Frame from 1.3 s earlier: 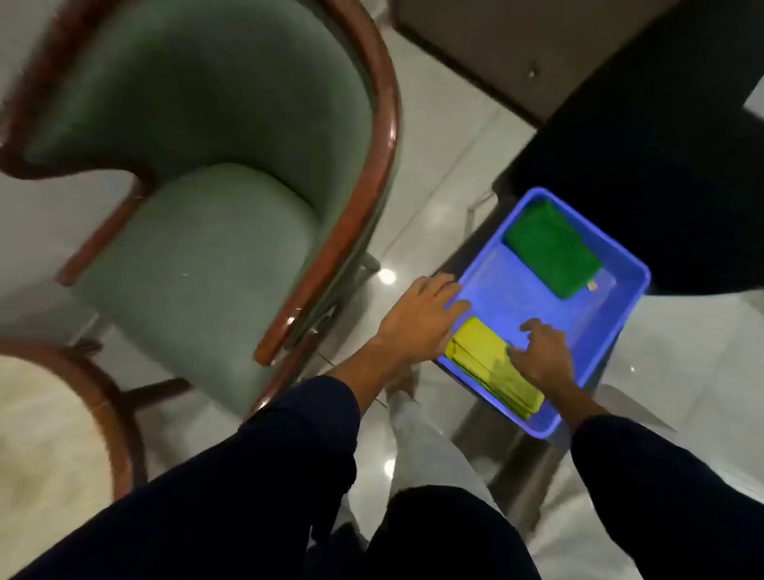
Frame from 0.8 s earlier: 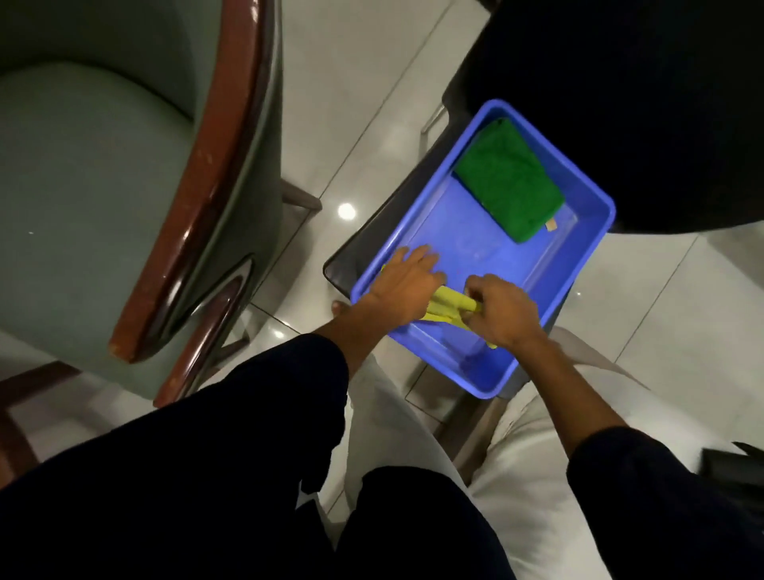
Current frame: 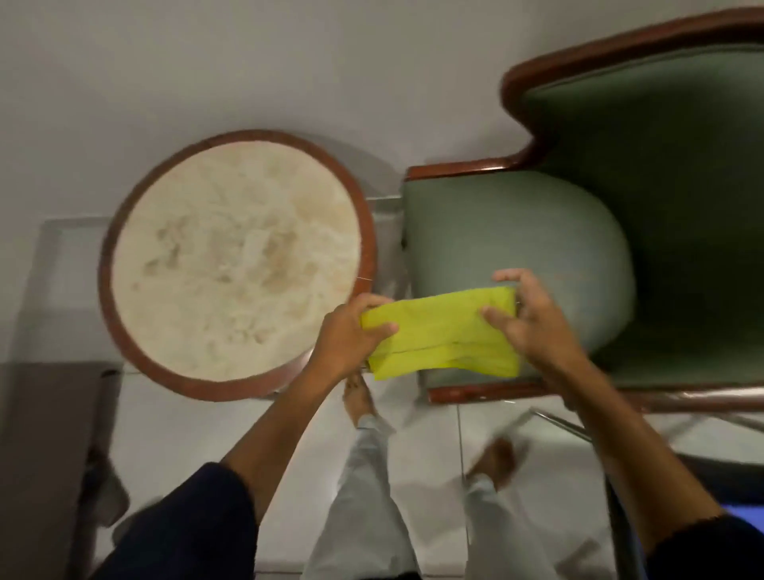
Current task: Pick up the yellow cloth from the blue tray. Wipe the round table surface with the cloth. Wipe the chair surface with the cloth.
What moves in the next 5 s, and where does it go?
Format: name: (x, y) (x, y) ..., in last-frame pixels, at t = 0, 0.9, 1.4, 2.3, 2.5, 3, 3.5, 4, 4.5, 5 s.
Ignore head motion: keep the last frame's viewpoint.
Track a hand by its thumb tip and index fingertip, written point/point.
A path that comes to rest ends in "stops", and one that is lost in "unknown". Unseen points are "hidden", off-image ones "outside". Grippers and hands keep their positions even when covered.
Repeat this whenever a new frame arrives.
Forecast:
yellow cloth: (442, 332) (335, 212) (333, 287) (351, 272) (358, 236) (340, 307) (480, 287) (551, 254) (500, 253) (528, 297)
left hand: (394, 328)/(391, 307) (261, 261)/(244, 244) (254, 258)/(245, 242) (257, 259)/(245, 242) (257, 253)/(248, 243) (325, 296)/(306, 262) (451, 299)/(435, 276) (417, 234)/(407, 217) (387, 225)/(375, 205) (387, 225)/(377, 206)
right hand: (478, 311)/(488, 279) (324, 186)/(356, 172) (314, 297)/(317, 267) (326, 270)/(340, 244) (328, 235)/(343, 209) (332, 328)/(357, 325) (524, 269)/(535, 273) (540, 232)/(583, 248) (490, 246)/(518, 236) (519, 290)/(543, 279)

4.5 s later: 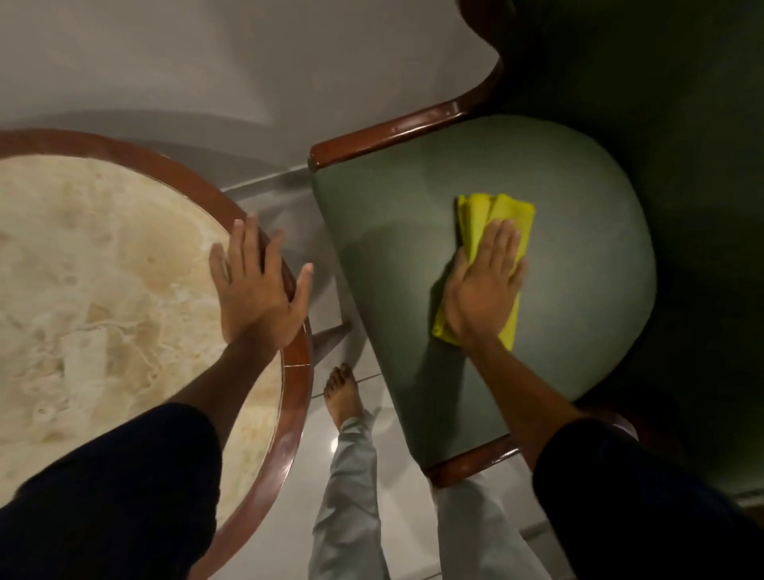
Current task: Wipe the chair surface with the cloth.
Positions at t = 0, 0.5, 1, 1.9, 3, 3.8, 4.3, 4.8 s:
yellow cloth: (486, 268) (537, 322) (435, 323) outside outside outside outside outside
left hand: (304, 264)/(272, 230) (304, 263)/(276, 232) (303, 264)/(277, 235) outside outside outside outside outside
right hand: (467, 256)/(501, 228) (519, 311)/(547, 284) (419, 329)/(409, 288) outside outside outside outside outside

